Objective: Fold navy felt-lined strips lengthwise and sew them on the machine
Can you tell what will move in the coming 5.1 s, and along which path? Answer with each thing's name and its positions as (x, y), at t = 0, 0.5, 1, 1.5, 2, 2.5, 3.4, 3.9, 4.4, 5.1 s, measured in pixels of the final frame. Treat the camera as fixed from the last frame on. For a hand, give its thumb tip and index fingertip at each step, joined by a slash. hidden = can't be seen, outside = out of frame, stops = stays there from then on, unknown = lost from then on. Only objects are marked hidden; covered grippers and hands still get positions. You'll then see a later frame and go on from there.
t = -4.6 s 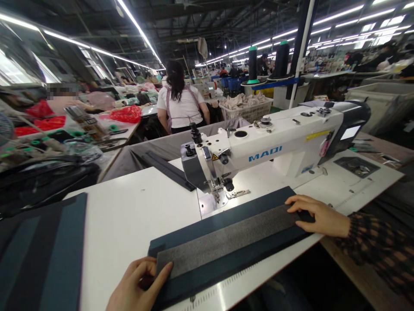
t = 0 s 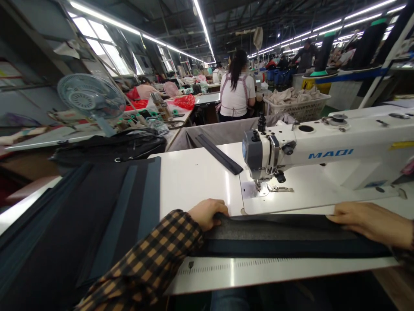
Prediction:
navy fabric strip: (285, 237) (282, 246) (272, 273) (273, 255) (273, 252) (275, 255) (282, 263) (280, 259) (279, 248) (273, 225)
left hand: (218, 222)/(228, 221) (217, 230)/(227, 218) (266, 242)/(270, 232) (266, 242)/(273, 229) (265, 244)/(273, 228) (265, 241)/(273, 227) (261, 231)/(261, 213) (264, 226)/(262, 207) (262, 223)/(259, 204) (262, 209)/(258, 193)

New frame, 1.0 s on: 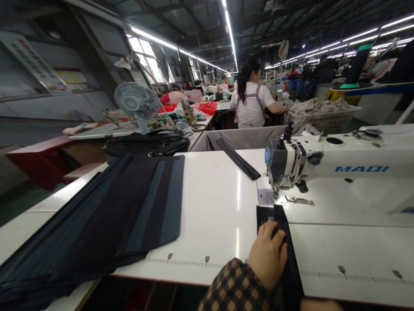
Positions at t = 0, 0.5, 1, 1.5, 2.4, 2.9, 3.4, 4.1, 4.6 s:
navy fabric strip: (290, 276) (291, 259) (291, 256) (293, 258) (301, 269) (299, 265) (298, 254) (292, 230) (295, 237)
left hand: (283, 247)/(288, 238) (283, 248)/(290, 237) (282, 250)/(290, 236) (281, 246)/(291, 234) (278, 236)/(278, 219) (281, 231)/(279, 212) (279, 228)/(277, 209) (280, 215)/(276, 198) (279, 220)/(280, 208)

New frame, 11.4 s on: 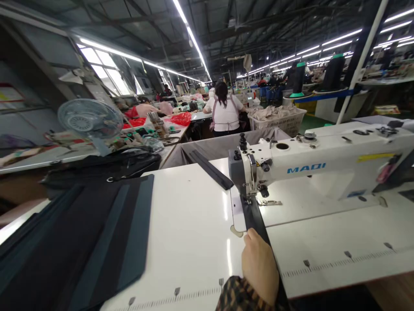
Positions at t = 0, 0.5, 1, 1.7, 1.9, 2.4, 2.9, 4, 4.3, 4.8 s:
navy fabric strip: (261, 232) (265, 238) (264, 241) (260, 240) (260, 235) (254, 224) (254, 220) (255, 211) (253, 208) (252, 208)
left hand: (253, 253)/(257, 239) (253, 245)/(252, 228) (258, 244)/(257, 226) (254, 239)/(259, 223) (253, 237)/(256, 220) (260, 260)/(258, 234) (256, 240)/(259, 231) (250, 241)/(255, 220) (252, 236)/(256, 216) (256, 241)/(257, 226)

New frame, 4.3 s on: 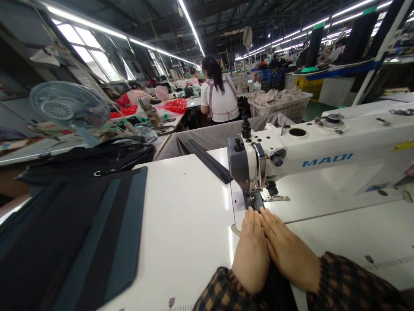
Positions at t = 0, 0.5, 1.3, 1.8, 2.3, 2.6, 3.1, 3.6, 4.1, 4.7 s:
navy fabric strip: (257, 206) (255, 206) (256, 205) (260, 216) (261, 216) (258, 213) (258, 211) (258, 205) stops
left hand: (256, 239)/(260, 215) (261, 246)/(261, 228) (257, 225)/(262, 214) (261, 280)/(269, 249) (271, 278)/(274, 269) (273, 281)/(277, 273) (260, 231)/(261, 214) (260, 231)/(263, 214) (257, 228)/(257, 214) (253, 221)/(259, 216)
right hand: (270, 240)/(258, 218) (274, 242)/(260, 223) (272, 239)/(259, 220) (286, 272)/(273, 263) (289, 279)/(279, 277) (285, 264)/(269, 258) (281, 273)/(267, 263) (274, 244)/(264, 241) (266, 219)/(256, 216) (267, 219)/(260, 219)

